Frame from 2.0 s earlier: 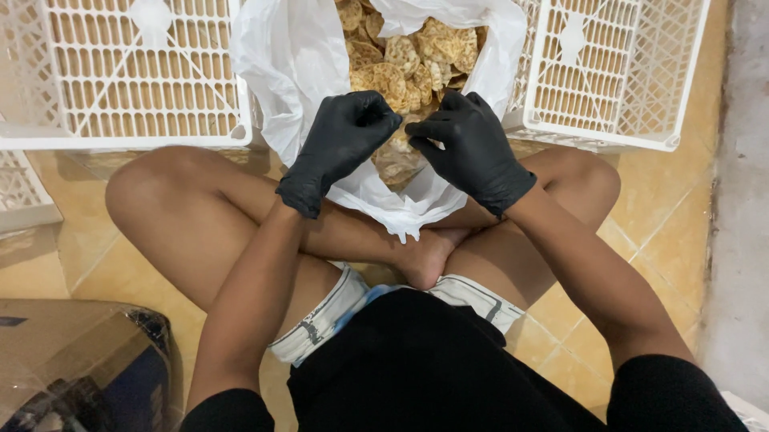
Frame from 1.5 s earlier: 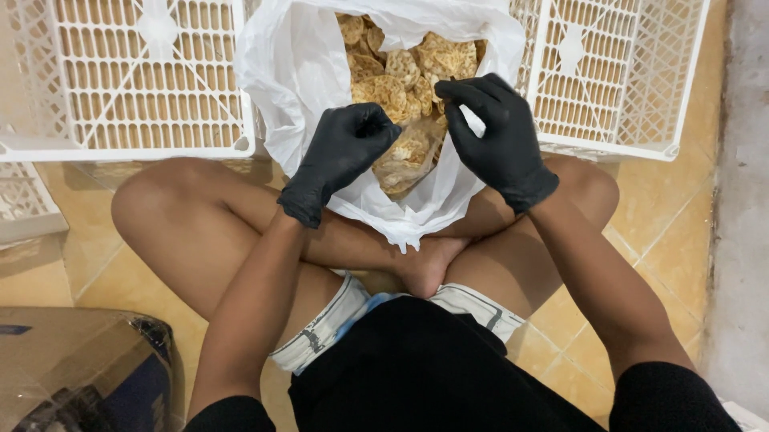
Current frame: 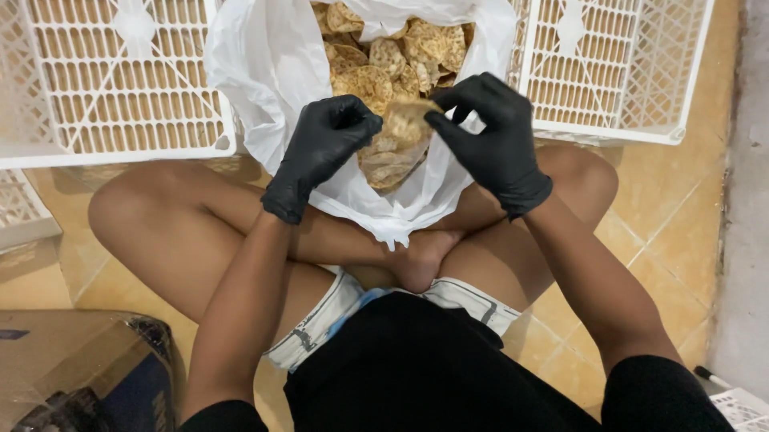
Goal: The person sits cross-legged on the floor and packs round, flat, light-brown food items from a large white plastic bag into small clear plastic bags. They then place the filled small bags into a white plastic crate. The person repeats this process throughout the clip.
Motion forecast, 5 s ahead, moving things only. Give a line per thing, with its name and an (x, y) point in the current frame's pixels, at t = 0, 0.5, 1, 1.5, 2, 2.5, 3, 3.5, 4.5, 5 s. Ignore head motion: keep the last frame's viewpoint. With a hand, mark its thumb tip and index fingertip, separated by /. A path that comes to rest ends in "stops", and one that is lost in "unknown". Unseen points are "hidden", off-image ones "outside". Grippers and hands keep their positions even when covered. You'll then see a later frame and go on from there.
small clear plastic bag of chips: (392, 156) (381, 170) (382, 169) (384, 168) (379, 174) (381, 168) (373, 171) (381, 160) (364, 155) (369, 175)
round light-brown chip: (410, 120) (396, 139) (409, 148) (396, 145) hidden hidden hidden hidden hidden hidden
round light-brown chip: hidden hidden hidden hidden hidden hidden hidden hidden (387, 44) (386, 156)
left hand: (380, 120)/(374, 130) (379, 131)/(376, 137) (380, 131)/(375, 139) (378, 131)/(376, 143) (386, 138)/(380, 144) (376, 131)/(371, 140) (377, 137)/(373, 144) (376, 145)/(372, 145) (375, 127)/(363, 141) (380, 138)/(376, 140)
right hand: (426, 110)/(435, 106) (415, 151)/(414, 150) (431, 139)/(418, 130) (401, 128)/(389, 125) (400, 150)/(395, 151) (432, 162)/(415, 146) (400, 181)/(370, 155) (417, 99)/(417, 99) (411, 36)/(419, 35) (402, 153)/(400, 152)

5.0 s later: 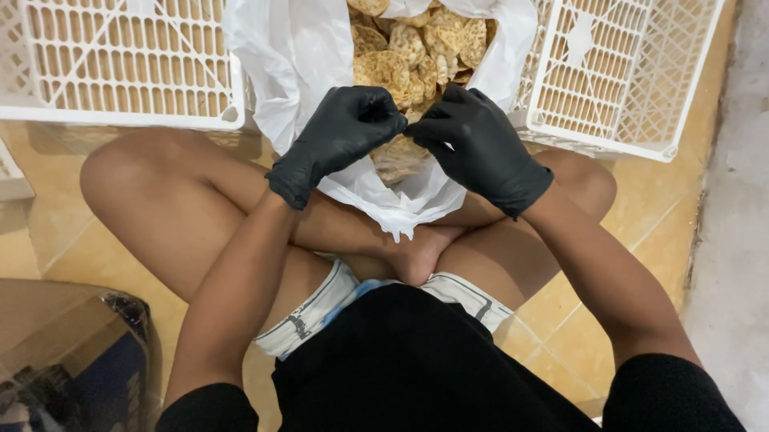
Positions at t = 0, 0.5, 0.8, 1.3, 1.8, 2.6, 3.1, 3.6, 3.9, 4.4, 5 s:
small clear plastic bag of chips: (400, 156) (404, 149) (411, 142) (399, 102) outside outside outside outside outside hidden hidden
large white plastic bag of chips: (382, 72) (382, 72) (382, 72) (382, 72) (382, 72) (382, 72) (382, 72) (382, 72) (382, 72) (382, 72) (368, 49)
left hand: (398, 123)/(394, 125) (398, 120)/(393, 121) (407, 109)/(405, 99) (406, 176)/(378, 103) (239, 42)/(223, 0) outside outside outside outside (371, 93)/(354, 79) (396, 162)/(381, 142)
right hand: (421, 140)/(420, 139) (431, 169)/(433, 98) (429, 111)/(429, 108) (453, 92)/(463, 88) outside outside outside outside (392, 102)/(394, 97) (443, 138)/(428, 125) (477, 147)/(480, 148)

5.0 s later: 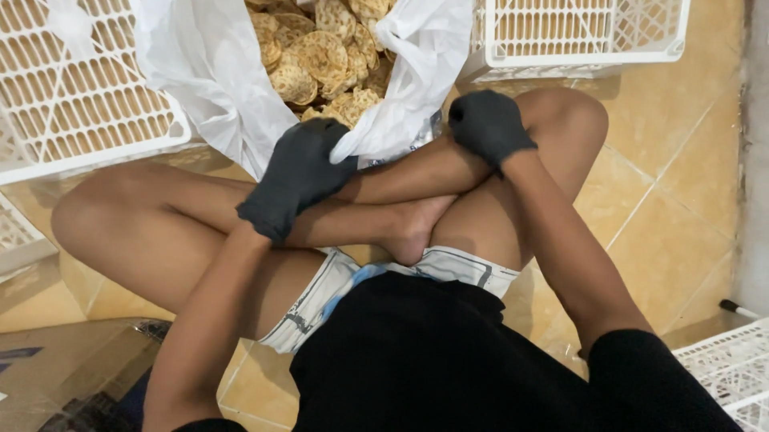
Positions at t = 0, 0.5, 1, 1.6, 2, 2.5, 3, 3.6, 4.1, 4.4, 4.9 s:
small clear plastic bag: hidden hidden hidden (442, 88) (353, 95) (363, 75) (351, 117) (351, 119) (344, 128) (334, 94) (336, 113)
large white plastic bag of chips: (312, 58) (321, 78) (321, 78) (318, 65) stops
left hand: (365, 162)/(348, 144) (406, 181)/(384, 200) (392, 148)/(381, 166) (363, 105)/(364, 74) (343, 104)/(353, 71) (336, 88)/(346, 107) (337, 94)/(339, 107) (333, 90)/(340, 104) (323, 87)/(324, 83) (313, 75)/(311, 91) (307, 83)/(294, 103)
right hand: (453, 123)/(458, 124) (429, 108)/(439, 112) (450, 99)/(460, 112) (468, 32)/(457, 45) (383, 41)/(382, 44) (383, 71)/(391, 74) (354, 80)/(354, 86) (364, 90)/(369, 80) (364, 82)/(344, 72) (362, 64)/(373, 29) (361, 84)/(362, 78)

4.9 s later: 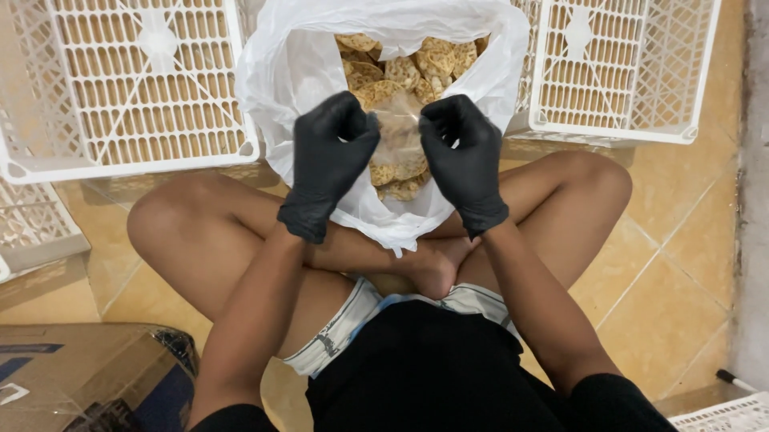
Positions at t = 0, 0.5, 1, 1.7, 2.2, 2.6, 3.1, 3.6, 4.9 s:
small clear plastic bag: (398, 144) (411, 143) (383, 121) (365, 137) (358, 134) (360, 136) (386, 137) (399, 142) (397, 117)
round light-brown chip: hidden hidden hidden hidden (400, 51) (396, 39) (440, 137) (409, 144) (408, 115)
left hand: (375, 114)/(361, 131) (442, 194)/(408, 94) (395, 150)/(361, 99) (379, 137)/(369, 116) (375, 135)/(360, 114) (372, 138)/(360, 118) (396, 141)/(373, 117) (413, 157)/(388, 120) (411, 140)/(374, 92)
right hand: (424, 120)/(427, 116) (422, 116)/(427, 113) (453, 94)/(446, 81) (424, 83)/(436, 97) (386, 52)/(393, 27) (386, 32)/(388, 25) (475, 129)/(480, 120) (433, 143)/(438, 132) (431, 107)/(422, 98)

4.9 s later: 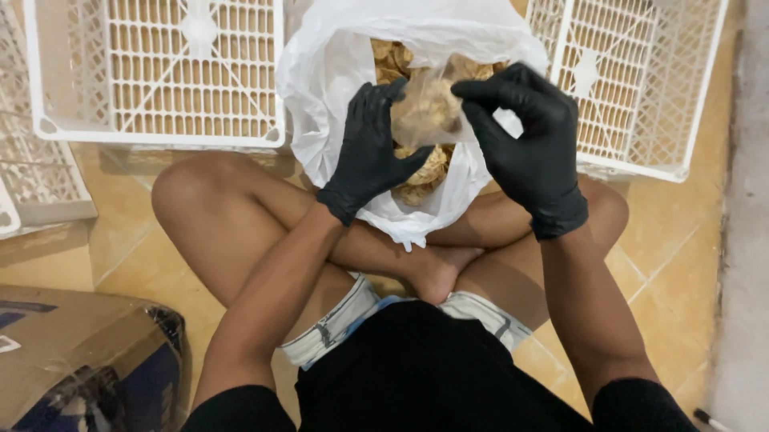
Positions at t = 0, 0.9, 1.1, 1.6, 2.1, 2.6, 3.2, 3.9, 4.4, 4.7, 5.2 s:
small clear plastic bag: (428, 110) (425, 151) (423, 168) (417, 165) (419, 169) (419, 176) (418, 176) (431, 179) (431, 184) (428, 176) (433, 178)
round light-brown chip: (437, 110) (425, 156) (423, 172) (419, 166) (422, 169) (425, 174) (424, 176) hidden hidden hidden hidden
round light-brown chip: hidden hidden hidden (437, 85) (441, 94) (456, 92) (442, 84) (476, 156) (443, 169) hidden hidden
left hand: (433, 139)/(406, 89) (413, 126)/(406, 131) (406, 153)/(399, 149) (417, 142)/(410, 152) (424, 145)/(416, 159) (423, 158)/(411, 169) (429, 149)/(420, 161) (446, 142)/(433, 156) (450, 142)/(443, 148) (444, 137)/(436, 140) (443, 151)/(423, 154)
right hand: (465, 99)/(459, 89) (449, 128)/(437, 120) (492, 106)/(488, 99) (427, 78)/(435, 73) (443, 102)/(450, 99) (458, 90)/(450, 71) (435, 79)/(439, 77) (498, 149)/(504, 143) (448, 166)/(453, 164) (456, 157)/(455, 150) (462, 98)/(453, 73)

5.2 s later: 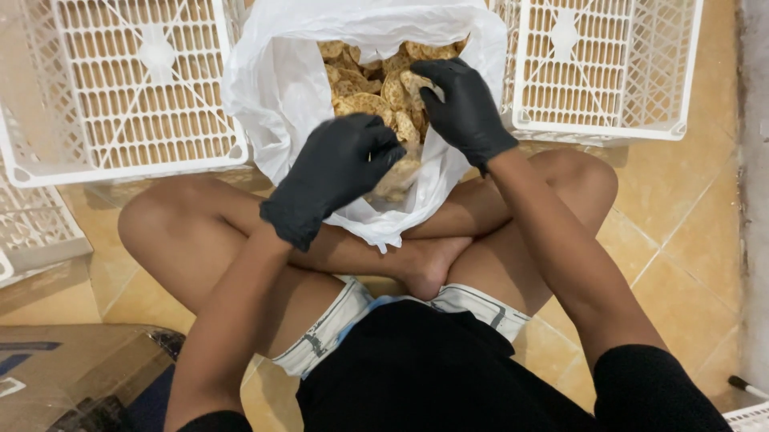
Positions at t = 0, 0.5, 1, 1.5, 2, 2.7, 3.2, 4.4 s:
round light-brown chip: hidden (381, 52) (428, 69) (410, 144) (416, 136) (413, 148) (411, 159) hidden
left hand: (402, 149)/(383, 154) (388, 157)/(375, 164) (386, 142)/(354, 159) (393, 144)/(389, 140) (397, 148)/(396, 146) (400, 142)/(395, 139) (403, 144)/(401, 139) (381, 147)/(372, 141)
right hand: (423, 87)/(410, 63) (402, 54)/(376, 50) (431, 72)/(438, 55) (438, 134)/(439, 132) (437, 134)/(439, 114) (443, 128)/(429, 124) (430, 142)/(428, 135) (425, 139)/(428, 137)

